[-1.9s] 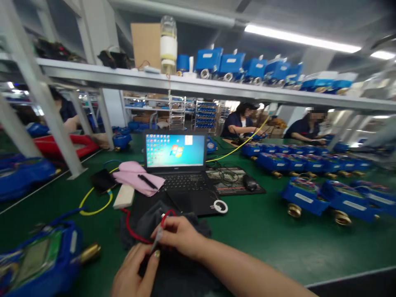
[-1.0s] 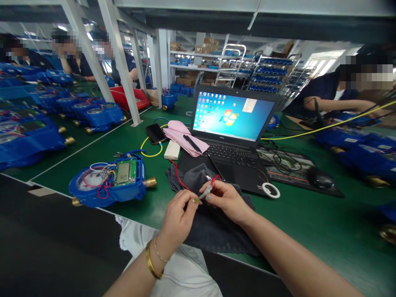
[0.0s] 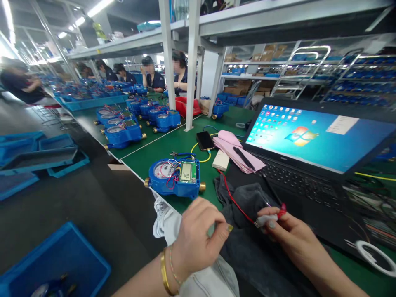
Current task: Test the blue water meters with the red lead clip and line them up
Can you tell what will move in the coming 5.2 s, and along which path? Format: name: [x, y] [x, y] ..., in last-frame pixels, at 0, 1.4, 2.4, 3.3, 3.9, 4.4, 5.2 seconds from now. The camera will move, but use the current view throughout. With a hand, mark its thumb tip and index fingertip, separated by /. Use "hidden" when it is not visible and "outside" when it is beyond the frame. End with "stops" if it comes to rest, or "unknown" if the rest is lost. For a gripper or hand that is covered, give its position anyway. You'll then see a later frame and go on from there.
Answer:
red lead with grey clip: [275, 215] [194, 163] [193, 168] [193, 170] [193, 172] [191, 172] [188, 172]
left hand: [225, 224]/[225, 230] [173, 182]/[179, 166] [183, 194]/[178, 172] [183, 192]/[178, 172] [182, 187]/[178, 170] [179, 184]/[178, 171] [177, 183]/[178, 170]
right hand: [263, 219]/[257, 216] [184, 170]/[185, 169] [184, 176]/[182, 176] [184, 178]/[181, 177] stops

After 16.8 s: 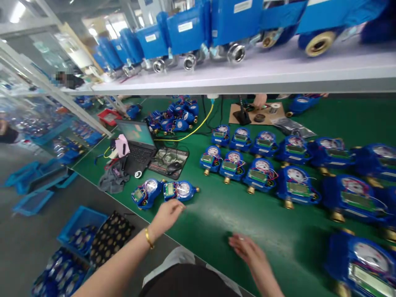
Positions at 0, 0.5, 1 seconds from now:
blue water meter: [146, 194] [143, 190] [165, 199]
blue water meter: [179, 191] [173, 188] [220, 224]
left hand: [183, 205]/[183, 208] [147, 180]/[147, 185] [168, 187]/[169, 193]
right hand: [245, 239]/[239, 237] [176, 193]/[177, 193] [225, 228]/[224, 232]

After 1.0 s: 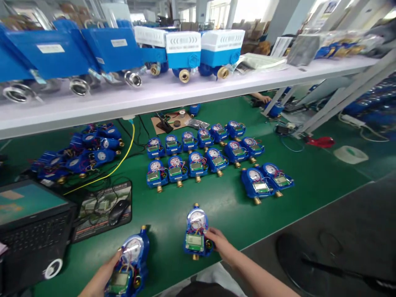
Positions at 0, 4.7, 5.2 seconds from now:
left hand: [125, 246]/[130, 252] outside outside

